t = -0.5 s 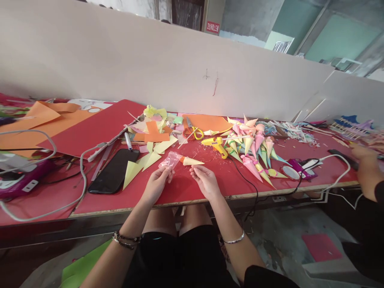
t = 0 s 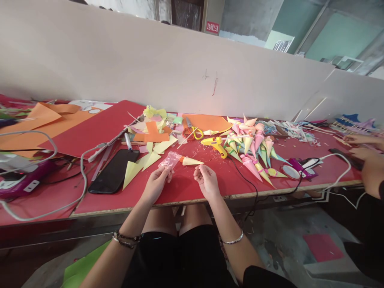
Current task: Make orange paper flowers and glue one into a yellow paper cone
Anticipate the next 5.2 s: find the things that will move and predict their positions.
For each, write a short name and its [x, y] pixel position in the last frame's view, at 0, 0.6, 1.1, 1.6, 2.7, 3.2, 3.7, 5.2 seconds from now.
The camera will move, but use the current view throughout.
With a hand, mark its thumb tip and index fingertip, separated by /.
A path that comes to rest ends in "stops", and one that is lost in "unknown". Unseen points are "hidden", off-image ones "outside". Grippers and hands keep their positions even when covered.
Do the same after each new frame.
yellow paper cone with orange flower: [189, 161] [189, 161] [186, 161] [185, 161] [186, 160] [188, 164] [189, 165] [184, 173]
small clear plastic bag of pink beads: [169, 162] [169, 161] [167, 162] [167, 161] [175, 153] stops
left hand: [170, 167]/[172, 175] [171, 167]/[171, 175] [170, 168]/[172, 175] [171, 169]/[173, 171] [187, 165]/[184, 167] [186, 171]/[182, 169] [187, 171]/[184, 170] [178, 169]/[174, 158]
right hand: [199, 166]/[196, 169] [194, 169]/[193, 167] [184, 164]/[181, 165] [186, 163]/[184, 164] [191, 162]/[190, 164] [193, 162]/[191, 161] [191, 162]/[193, 163] [191, 166]/[185, 162]

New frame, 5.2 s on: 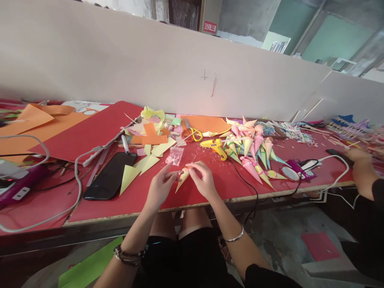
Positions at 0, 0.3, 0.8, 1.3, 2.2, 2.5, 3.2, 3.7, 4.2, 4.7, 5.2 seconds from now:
yellow paper cone with orange flower: [184, 176] [181, 181] [185, 174] [179, 167] [180, 170] [180, 169] [180, 170] [187, 173] [185, 185] stops
small clear plastic bag of pink beads: [175, 157] [175, 157] [175, 157] [175, 157] [175, 157] [175, 157] [175, 157] [175, 157] [179, 156] [186, 165] [191, 167]
left hand: [178, 172]/[173, 161] [182, 172]/[179, 163] [188, 178]/[181, 164] [183, 171]/[180, 162] [185, 173]/[184, 163] [186, 174]/[184, 164] [185, 174]/[183, 164] [184, 170]/[176, 159] [179, 161]/[175, 148] [188, 172]/[186, 150] [186, 160]/[178, 171]
right hand: [191, 169]/[184, 166] [185, 174]/[178, 173] [202, 166]/[200, 165] [201, 166]/[199, 167] [183, 169]/[181, 168] [182, 170]/[181, 168] [186, 168]/[185, 167] [194, 168]/[192, 169] [195, 168]/[192, 167] [193, 165]/[193, 161] [189, 173]/[181, 169]

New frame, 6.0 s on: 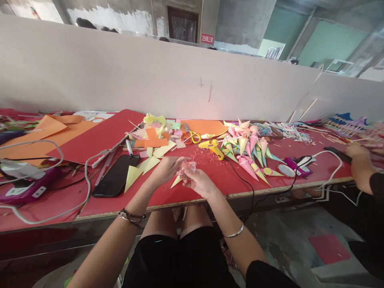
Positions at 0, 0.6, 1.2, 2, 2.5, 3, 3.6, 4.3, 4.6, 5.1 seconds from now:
yellow paper cone with orange flower: [178, 179] [178, 179] [178, 179] [184, 171] [180, 164] [178, 167] stops
small clear plastic bag of pink beads: [187, 168] [182, 168] [177, 167] [164, 165] stops
left hand: [184, 159]/[189, 163] [181, 159]/[185, 165] [175, 159]/[179, 166] [184, 172]/[182, 157] [181, 163]/[184, 160] [176, 162]/[182, 166] [177, 163]/[182, 168] [178, 163]/[181, 161] [178, 164]/[182, 161] [179, 166]/[184, 166]
right hand: [184, 170]/[180, 174] [188, 168]/[187, 173] [199, 161]/[195, 167] [198, 166]/[198, 163] [202, 165]/[201, 167] [204, 164]/[201, 168] [205, 164]/[202, 169] [196, 165]/[194, 165] [187, 163]/[185, 161] [182, 166]/[179, 164]

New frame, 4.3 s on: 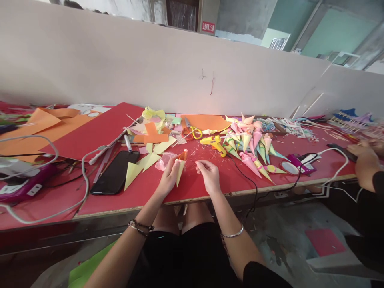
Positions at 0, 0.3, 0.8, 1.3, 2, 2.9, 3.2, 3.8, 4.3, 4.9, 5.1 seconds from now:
yellow paper cone with orange flower: [181, 166] [181, 167] [180, 167] [181, 168] [182, 169] [183, 167] [181, 165] [186, 170] stops
left hand: [179, 160]/[182, 158] [179, 161]/[183, 158] [180, 163]/[185, 162] [182, 163]/[185, 164] [182, 164]/[187, 160] [182, 165]/[183, 157] [187, 170]/[185, 161] [183, 173]/[182, 155] [185, 172]/[188, 173] [186, 174]/[191, 172] [186, 174]/[191, 173]
right hand: [198, 162]/[196, 162] [189, 160]/[187, 158] [184, 163]/[180, 161] [186, 162]/[183, 162] [185, 163]/[184, 164] [191, 163]/[190, 158] [182, 172]/[183, 160] [181, 176]/[182, 164] [179, 179]/[180, 165] [179, 178]/[181, 165] [180, 177]/[182, 163]

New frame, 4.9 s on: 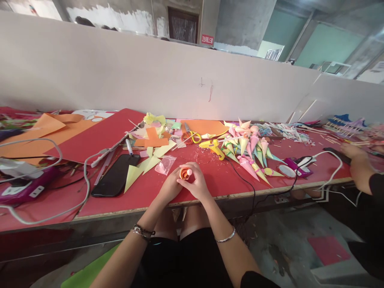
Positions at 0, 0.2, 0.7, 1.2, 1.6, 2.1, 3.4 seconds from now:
yellow paper cone with orange flower: [185, 174] [186, 174] [185, 168] [187, 166] [183, 167] [217, 157] [251, 119]
left hand: [185, 177]/[190, 175] [185, 177]/[190, 176] [188, 177]/[189, 179] [189, 177]/[188, 184] [187, 177]/[187, 183] [189, 179]/[192, 179] [187, 180]/[190, 183]
right hand: [179, 180]/[181, 168] [179, 179]/[181, 166] [182, 176]/[181, 171] [185, 172]/[182, 172] [182, 175]/[180, 173] [215, 167]/[209, 167] [257, 112]/[255, 115]

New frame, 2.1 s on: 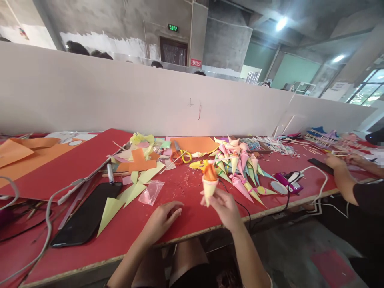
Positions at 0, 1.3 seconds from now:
yellow paper cone with orange flower: [209, 184] [241, 137]
right hand: [208, 196]/[201, 195] [246, 130]/[245, 133]

